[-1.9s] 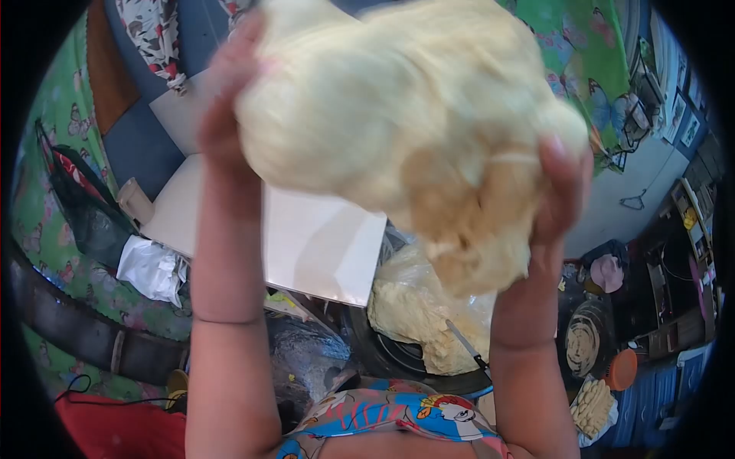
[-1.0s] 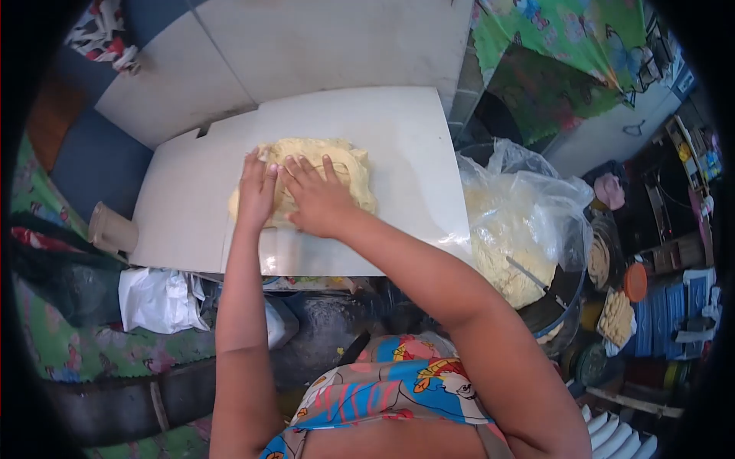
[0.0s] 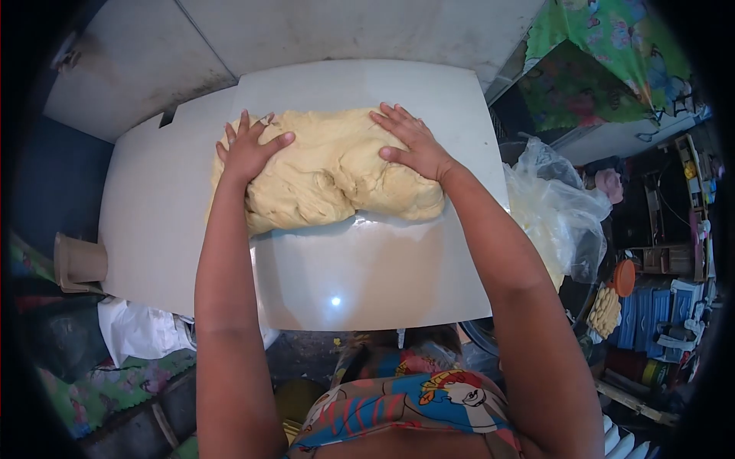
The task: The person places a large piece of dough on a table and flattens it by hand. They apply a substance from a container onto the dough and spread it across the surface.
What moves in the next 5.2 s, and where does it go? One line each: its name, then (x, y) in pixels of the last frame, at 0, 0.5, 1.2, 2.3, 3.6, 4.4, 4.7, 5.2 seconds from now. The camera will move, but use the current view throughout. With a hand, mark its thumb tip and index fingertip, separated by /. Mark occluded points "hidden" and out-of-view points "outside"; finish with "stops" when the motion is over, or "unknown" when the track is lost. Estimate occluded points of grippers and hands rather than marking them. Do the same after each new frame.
large pale yellow dough: (327, 166) (329, 157) (330, 153) (316, 159) (315, 139) (321, 173) (325, 178) (317, 176)
left hand: (295, 139)/(268, 119) (295, 119)/(267, 105) (297, 103)/(273, 91) (351, 177)/(324, 126) (322, 107)/(306, 88) (340, 192)/(320, 141) (331, 199)/(309, 160) (328, 205)/(307, 169)
right hand: (377, 155)/(374, 116) (383, 128)/(379, 101) (384, 107)/(381, 92) (402, 93)/(412, 72) (329, 93)/(333, 71) (352, 203)/(355, 169) (352, 216)/(359, 177) (331, 144)/(353, 109)

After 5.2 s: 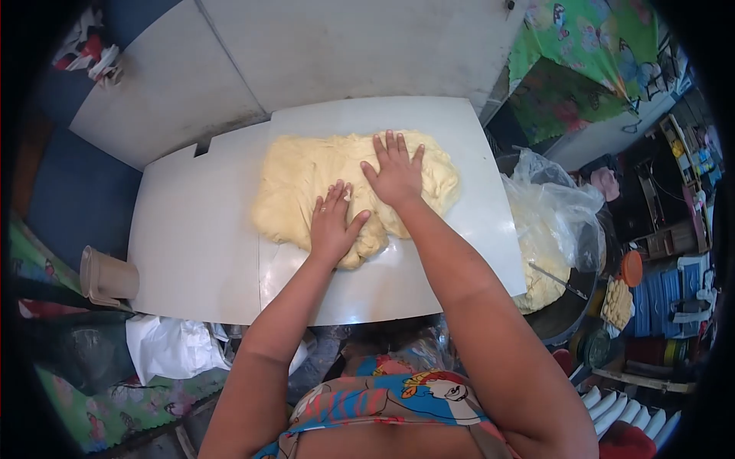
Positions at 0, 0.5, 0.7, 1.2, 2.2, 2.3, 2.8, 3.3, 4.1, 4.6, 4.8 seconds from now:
large pale yellow dough: (355, 192) (354, 195) (353, 193) (352, 188) (342, 186) (346, 187) (340, 189) (334, 190) stops
gray-green cloth: hidden hidden hidden hidden hidden hidden hidden hidden hidden (322, 404) (290, 423)
left hand: (367, 213)/(346, 186) (372, 187)/(356, 161) (368, 192)/(352, 166) (363, 197)/(340, 170) (280, 202)/(260, 186) (272, 204)/(255, 191) (276, 205)/(263, 191) stops
right hand: (364, 166)/(378, 137) (381, 202)/(381, 177) (380, 199)/(381, 174) (412, 86)/(434, 38) (334, 199)/(334, 174) (311, 221)/(310, 197) (192, 416)/(189, 415) (85, 404)/(72, 391) (211, 440)/(197, 432) (281, 287)/(282, 286) (235, 365)/(220, 365)

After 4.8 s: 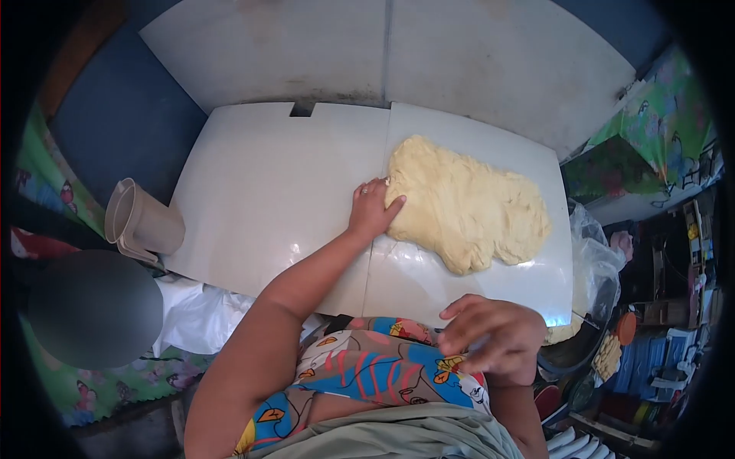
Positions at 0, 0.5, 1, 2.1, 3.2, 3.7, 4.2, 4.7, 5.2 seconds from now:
large pale yellow dough: (464, 204) (465, 203) (470, 208) (416, 199) (401, 202) (418, 204) (414, 200) (461, 191) (496, 204)
right hand: (487, 367)/(463, 371) (443, 202)/(449, 173) (431, 188)/(452, 163) (321, 185)/(324, 158) (307, 185)/(328, 146) (339, 168)/(348, 135) (330, 192)/(338, 168) (358, 180)/(375, 154) (410, 161)/(425, 133)

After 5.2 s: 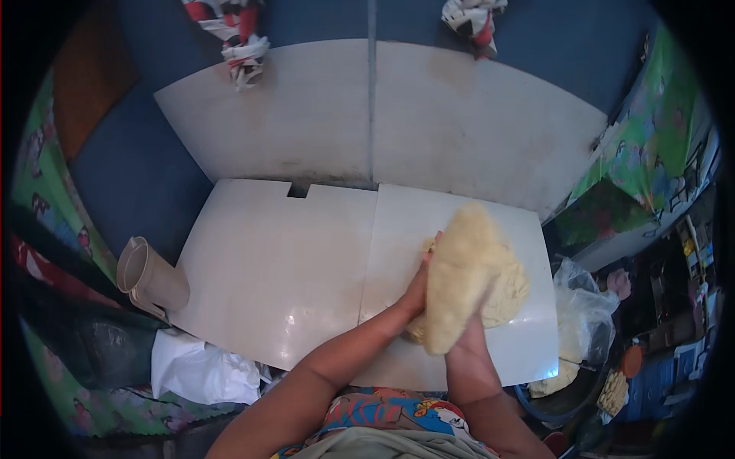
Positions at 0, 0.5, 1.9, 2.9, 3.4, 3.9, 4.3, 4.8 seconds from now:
large pale yellow dough: (469, 279) (390, 289) (347, 274) (355, 274) (364, 277) (372, 275) (393, 271) (401, 270)
left hand: (438, 256)/(443, 240) (338, 275)/(346, 252) (282, 230)/(268, 212) (350, 245)/(336, 220) (371, 247)/(359, 216) (410, 268)/(395, 235) (416, 256)/(404, 230) (416, 239)/(405, 213)
right hand: (391, 244)/(403, 219) (326, 285)/(337, 251) (294, 252)/(304, 233) (340, 227)/(345, 214) (377, 274)/(389, 254) (385, 225)/(391, 214) (441, 238)/(435, 229) (431, 243)/(435, 227)

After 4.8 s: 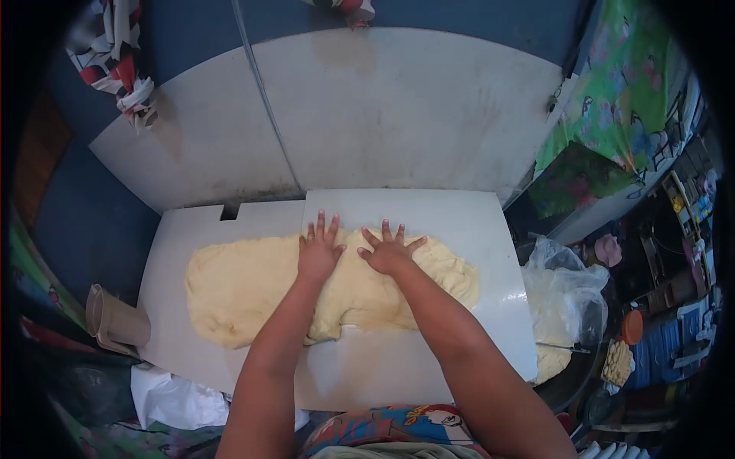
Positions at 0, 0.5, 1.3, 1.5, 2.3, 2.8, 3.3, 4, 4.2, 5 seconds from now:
large pale yellow dough: (333, 283) (338, 277) (344, 272) (343, 272) (368, 277) (374, 275) stops
left hand: (347, 247)/(331, 220) (387, 234)/(362, 212) (405, 233)/(391, 204) (427, 248)/(411, 221) (433, 237)/(425, 205) (455, 270)/(447, 247) (455, 265)/(444, 245) stops
right hand: (360, 250)/(366, 230) (365, 231)/(369, 207) (408, 231)/(414, 225) (411, 215)/(419, 211) (440, 249)/(448, 229) (498, 246)/(501, 233) (454, 235)/(452, 233) (448, 244)/(446, 237) (448, 243)/(447, 238) (507, 229)/(508, 225)

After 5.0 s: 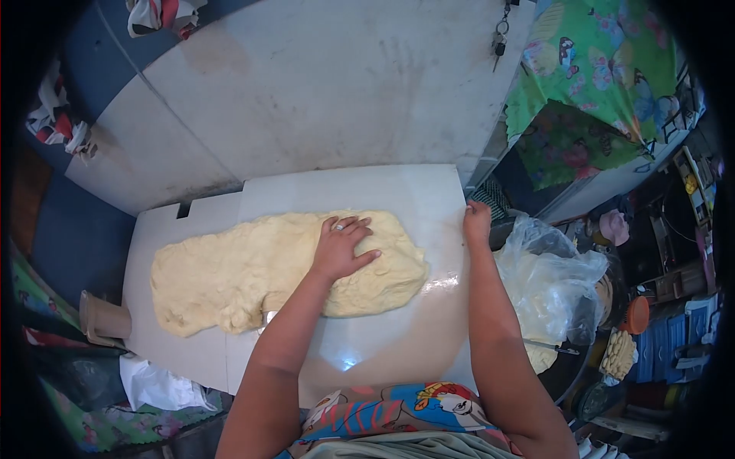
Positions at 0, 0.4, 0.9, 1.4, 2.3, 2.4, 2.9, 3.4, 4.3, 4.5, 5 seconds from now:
large pale yellow dough: (288, 266) (288, 266) (288, 266) (281, 268) (279, 268) (280, 269) (274, 268) (272, 267) (268, 271) stops
left hand: (377, 254)/(368, 235) (377, 252)/(367, 233) (377, 249)/(366, 231) (377, 249)/(367, 231) (373, 241)/(361, 214) (363, 245)/(351, 220) (365, 267)/(336, 228) (393, 259)/(359, 222) (327, 239)/(318, 226) (334, 252)/(304, 228) (337, 265)/(305, 246)
right hand: (470, 208)/(473, 203) (464, 214)/(464, 206) (454, 213)/(461, 204) (374, 224)/(373, 219) (401, 212)/(406, 200) (407, 214)/(412, 199) (385, 235)/(383, 218) (379, 247)/(378, 195) (330, 228)/(328, 214) (343, 210)/(341, 198) (285, 237)/(288, 223)

